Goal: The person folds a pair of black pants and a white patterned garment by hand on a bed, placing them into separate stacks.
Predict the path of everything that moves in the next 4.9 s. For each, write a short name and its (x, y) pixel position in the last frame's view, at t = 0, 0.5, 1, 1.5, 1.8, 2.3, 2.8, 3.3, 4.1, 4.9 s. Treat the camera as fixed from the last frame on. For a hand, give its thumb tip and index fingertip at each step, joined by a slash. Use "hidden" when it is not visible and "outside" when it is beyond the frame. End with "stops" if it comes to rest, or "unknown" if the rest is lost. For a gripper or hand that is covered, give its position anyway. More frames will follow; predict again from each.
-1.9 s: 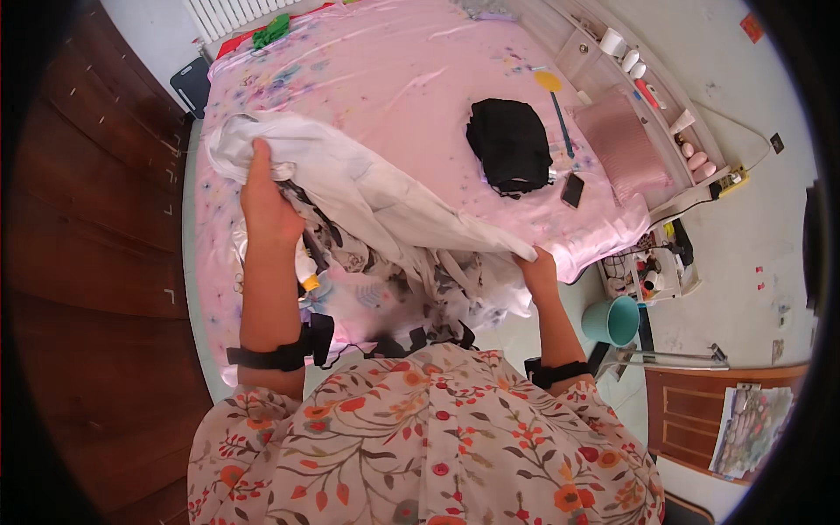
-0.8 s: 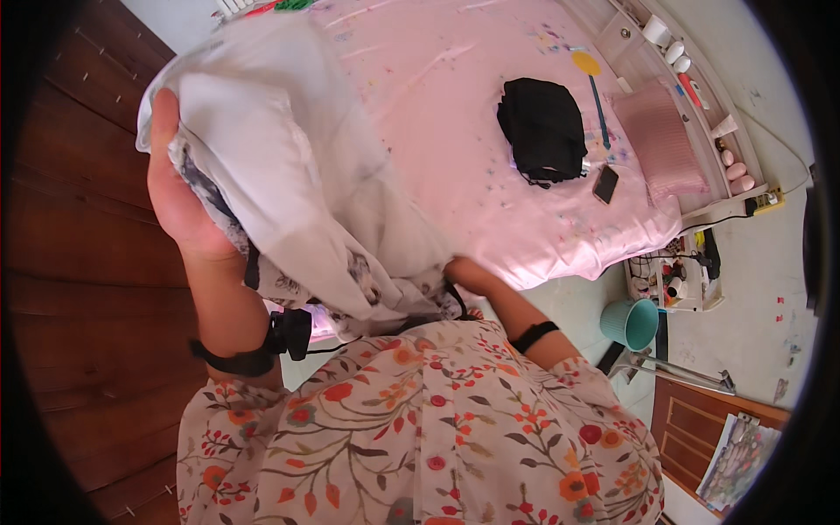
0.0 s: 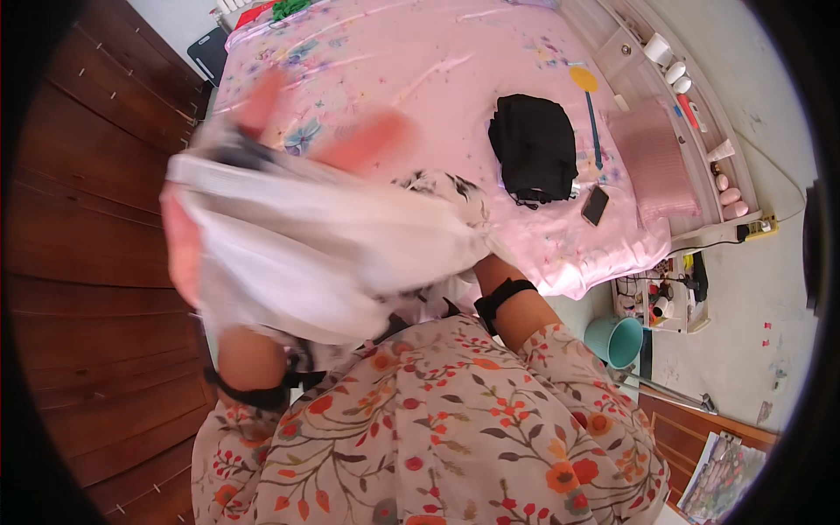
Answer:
white dress with black butterfly pattern: (335, 249) (354, 217) (287, 232) (325, 188) (324, 228) (344, 182) (315, 235) (393, 223) (397, 248) (387, 253)
left hand: (197, 156)/(308, 90) (198, 153)/(240, 93) (140, 177)/(148, 125) (191, 75)/outside (133, 138)/(174, 49) (193, 104)/(263, 29) (160, 165)/(184, 106) (254, 215)/(262, 229) (339, 215)/(347, 197) (381, 235)/(387, 211)
right hand: (416, 242)/(417, 216) (488, 240)/(478, 219) (406, 243)/(412, 218) (380, 264)/(363, 247) (435, 243)/(430, 228) (458, 217)/(448, 206) (439, 303)/(436, 297) (533, 144)/(533, 138) (471, 232)/(456, 191) (407, 252)/(392, 218)

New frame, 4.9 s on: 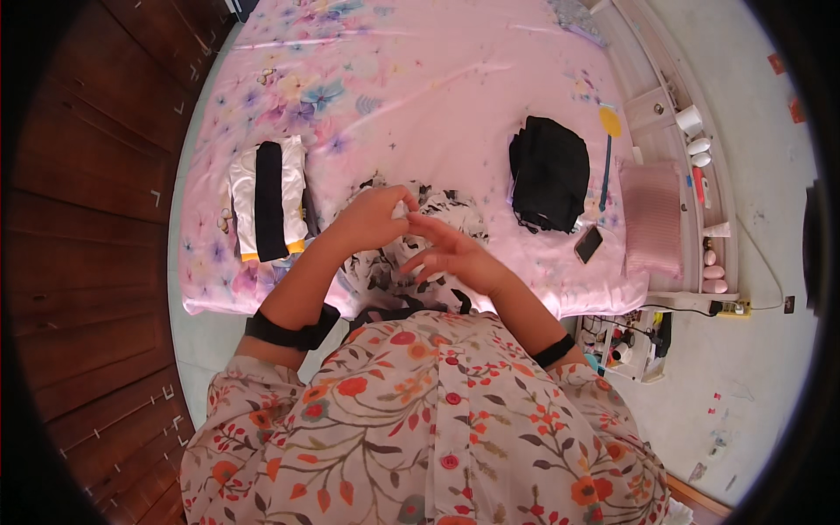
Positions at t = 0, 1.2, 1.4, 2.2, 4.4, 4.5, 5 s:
white dress with black butterfly pattern: (407, 249) (410, 239) (414, 245) (414, 246) (428, 233) (424, 231) (455, 237)
left hand: (404, 229)/(415, 206) (398, 181)/(401, 180) (412, 171)/(420, 180) (437, 203)/(435, 197) (420, 221)/(421, 208) (413, 217)/(415, 202) (422, 200)/(454, 243)
right hand: (432, 256)/(418, 213) (470, 259)/(467, 248) (445, 223)/(446, 211) (492, 193)/(496, 183) (530, 166)/(527, 182) (531, 164)/(527, 181) (522, 166)/(518, 178)

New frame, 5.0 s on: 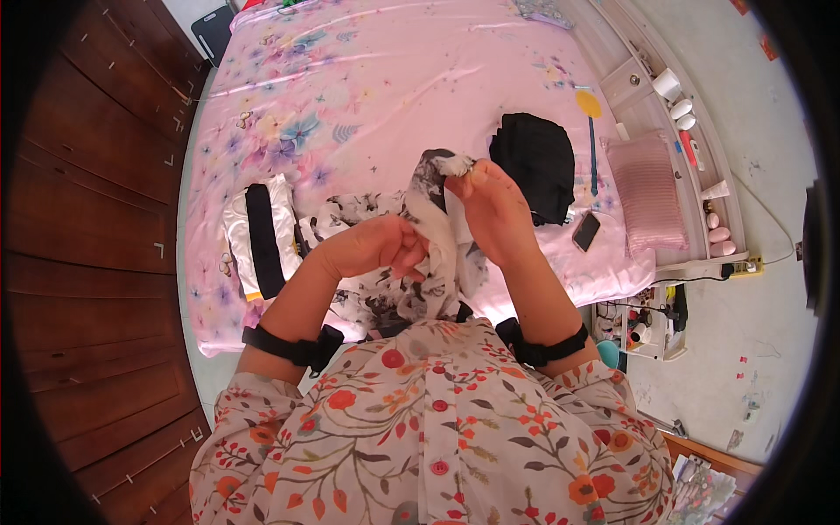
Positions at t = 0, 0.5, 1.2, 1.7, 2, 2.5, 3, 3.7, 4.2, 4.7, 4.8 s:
white dress with black butterfly pattern: (420, 256) (408, 235) (388, 235) (386, 236) (400, 257) (393, 241) (404, 252) (394, 261) (385, 228) (394, 240) (399, 248)
left hand: (383, 226)/(423, 262) (392, 227)/(396, 216) (321, 158)/(336, 159) (327, 171)/(351, 172) (333, 196)/(372, 191) (303, 159)/(341, 153) (387, 250)/(401, 261) (362, 242)/(372, 226) (287, 178)/(301, 154) (316, 193)/(307, 170) (385, 220)/(385, 181)
right hand: (477, 175)/(475, 187) (474, 195)/(474, 207) (479, 288)/(486, 257) (491, 228)/(482, 213) (453, 278)/(445, 260) (467, 248)/(471, 269) (495, 193)/(480, 197) (507, 242)/(523, 230) (547, 215)/(548, 204) (540, 188)/(523, 196) (504, 187)/(487, 195)

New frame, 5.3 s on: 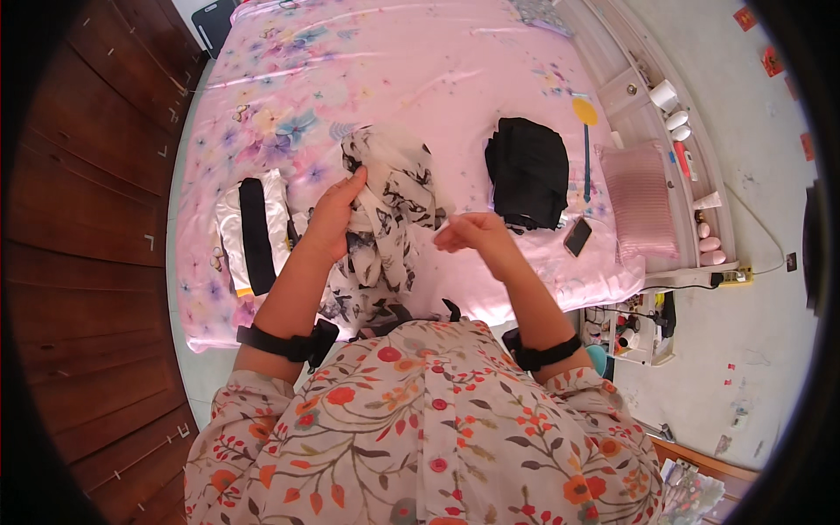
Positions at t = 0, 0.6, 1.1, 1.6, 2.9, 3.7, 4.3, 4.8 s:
white dress with black butterfly pattern: (381, 230) (382, 240) (377, 235) (385, 247) (375, 248) (406, 245) (383, 262) (398, 259)
left hand: (364, 170)/(384, 181) (370, 183)/(395, 194) (353, 182)/(387, 193) (376, 199)/(400, 221) (352, 198)/(366, 209) (366, 274)/(336, 279) (343, 195)/(388, 199) (397, 270)/(415, 255)
right hand: (454, 215)/(444, 233) (417, 238)/(422, 227) (435, 210)/(424, 207) (472, 186)/(445, 182) (521, 214)/(523, 196) (567, 194)/(562, 181) (416, 268)/(418, 218) (462, 204)/(436, 204)

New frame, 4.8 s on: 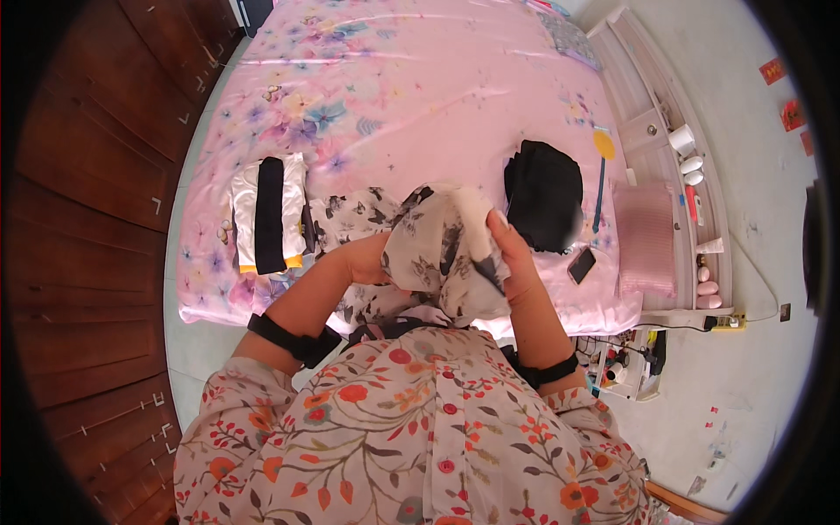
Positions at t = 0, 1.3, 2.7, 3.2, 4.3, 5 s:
white dress with black butterfly pattern: (420, 256) (424, 243) (420, 257) (456, 255) (410, 267) (478, 130)
left hand: (416, 267)/(435, 255) (387, 172)/(401, 165) (388, 223)/(389, 186) (382, 284)/(380, 262) (311, 275)/(308, 269) (390, 84)/(381, 69)
right hand: (492, 211)/(465, 208) (517, 225)/(501, 222) (495, 226)/(479, 224) (581, 222)/(559, 208) (540, 330)/(546, 318) (569, 139)/(589, 134)

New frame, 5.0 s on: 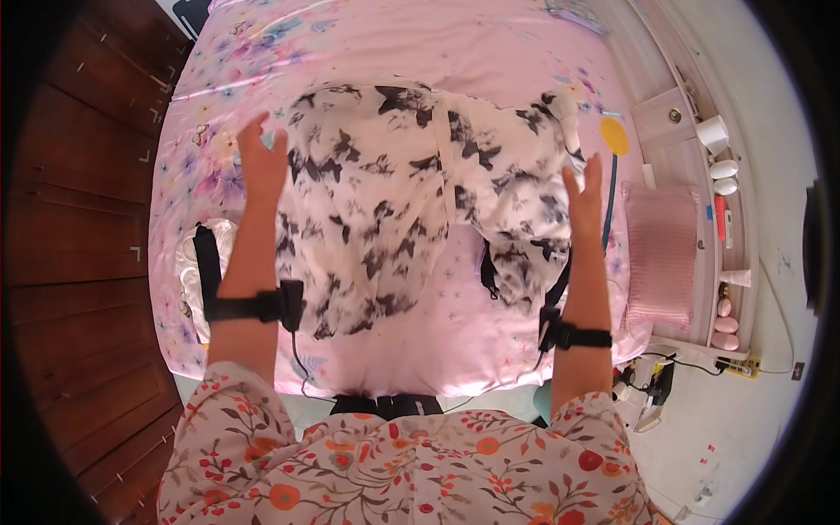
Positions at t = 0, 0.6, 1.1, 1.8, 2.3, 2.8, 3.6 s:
white dress with black butterfly pattern: (413, 184) (390, 199) (393, 198) (386, 251) (364, 272) (377, 294) (346, 365)
left hand: (281, 135)/(266, 116) (311, 326)/(295, 339) (331, 293)/(339, 292) (239, 337)/(241, 331) (345, 333)/(360, 344) (243, 304)/(252, 289) (205, 356)/(209, 342)
right hand: (563, 171)/(595, 156) (443, 306)/(447, 302) (478, 265)/(467, 268) (574, 305)/(569, 303) (533, 382)/(534, 346) (573, 341)/(569, 317) (523, 400)/(524, 388)

